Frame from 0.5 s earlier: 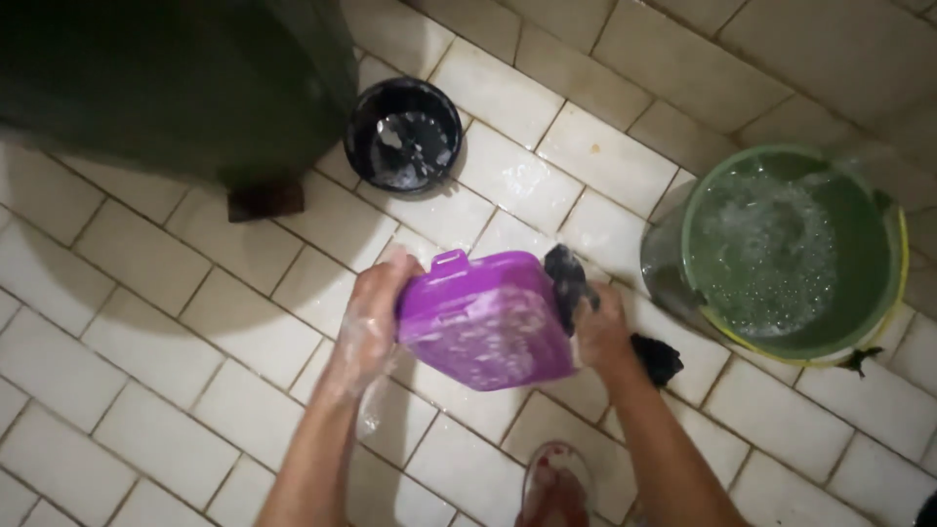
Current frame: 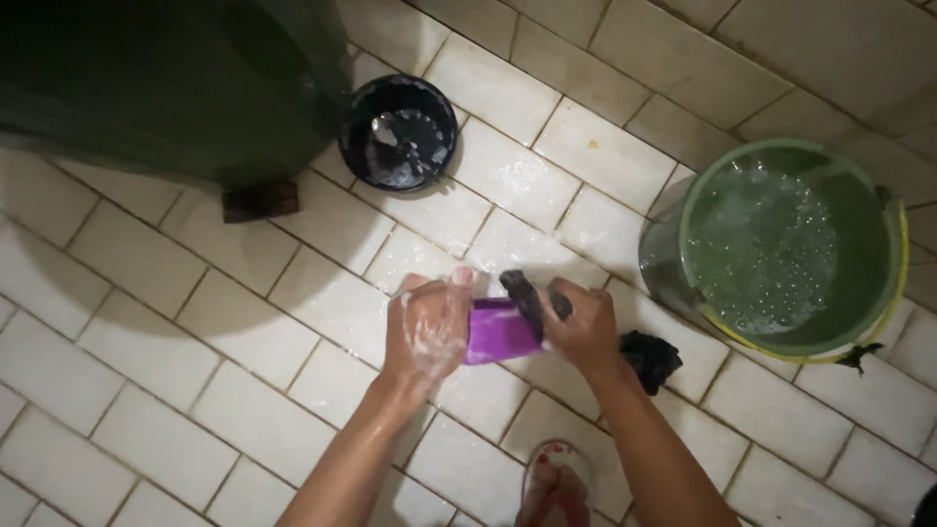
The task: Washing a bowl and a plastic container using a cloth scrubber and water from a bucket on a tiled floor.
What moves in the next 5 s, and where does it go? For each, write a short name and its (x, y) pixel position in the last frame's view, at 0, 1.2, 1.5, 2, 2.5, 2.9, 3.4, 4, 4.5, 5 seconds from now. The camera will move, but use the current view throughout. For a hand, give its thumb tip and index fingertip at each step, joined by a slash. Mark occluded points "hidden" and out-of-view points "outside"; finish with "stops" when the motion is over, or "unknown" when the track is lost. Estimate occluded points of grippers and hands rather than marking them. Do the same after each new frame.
purple plastic container: (495, 331) (479, 320) (504, 320) (524, 347) (541, 391) (536, 393) (539, 395) (538, 393) (538, 395) (544, 390)
dark cloth scrubber: (527, 299) (553, 246) (616, 301) (521, 372) (478, 408) (550, 394) (521, 390) (518, 388) (518, 388) (473, 412)
left hand: (472, 273)/(473, 309) (394, 308)/(416, 343) (473, 346)/(468, 352) (496, 313)/(489, 291) (509, 341)/(525, 342) (507, 341)/(519, 339) (509, 342)/(518, 340) (510, 344)/(511, 343) (510, 342)/(512, 342) (490, 326)/(505, 317)
right hand: (538, 293)/(550, 299) (544, 241)/(549, 234) (607, 290)/(611, 282) (527, 390)/(530, 348) (495, 416)/(485, 397) (548, 412)/(567, 402) (515, 399)/(537, 389) (513, 397)/(535, 387) (511, 396)/(532, 389) (470, 430)/(476, 390)

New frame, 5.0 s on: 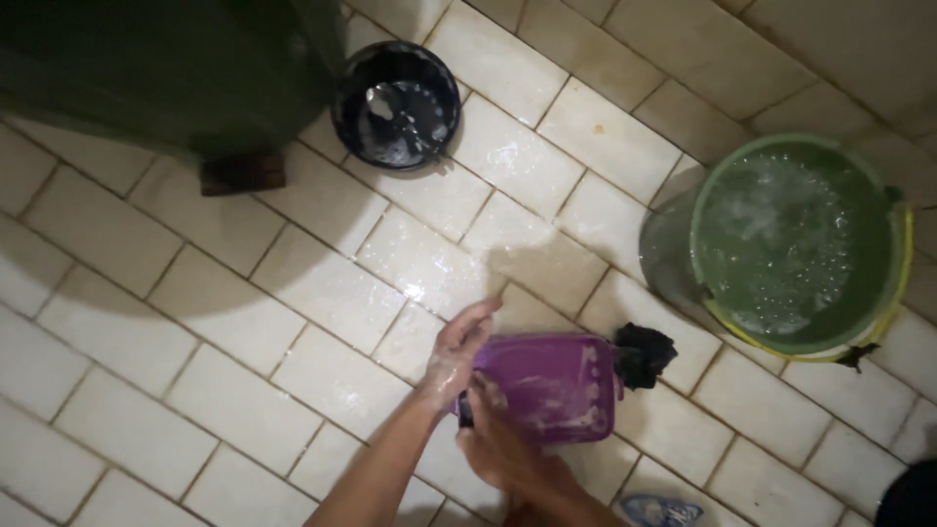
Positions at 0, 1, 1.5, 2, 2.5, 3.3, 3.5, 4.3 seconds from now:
purple plastic container: (542, 388) (488, 337) (480, 245) (483, 298) (480, 296) (508, 295) (640, 278) (797, 276)
dark cloth scrubber: (467, 408) (625, 380) (582, 302) (538, 223) (545, 190) (549, 306) (550, 331) (550, 331)
left hand: (488, 321)/(503, 312) (374, 266)/(421, 292) (397, 278)/(424, 312) (430, 292)/(440, 319) (420, 334)/(434, 327) (358, 269)/(412, 257) (507, 257)/(525, 224) (725, 237)/(730, 242)
right hand: (463, 425)/(470, 384) (607, 280)/(604, 293) (489, 225)/(502, 239) (491, 260)/(500, 250) (504, 202)/(532, 211) (657, 240)/(626, 263) (838, 295)/(786, 296) (868, 298)/(884, 298)

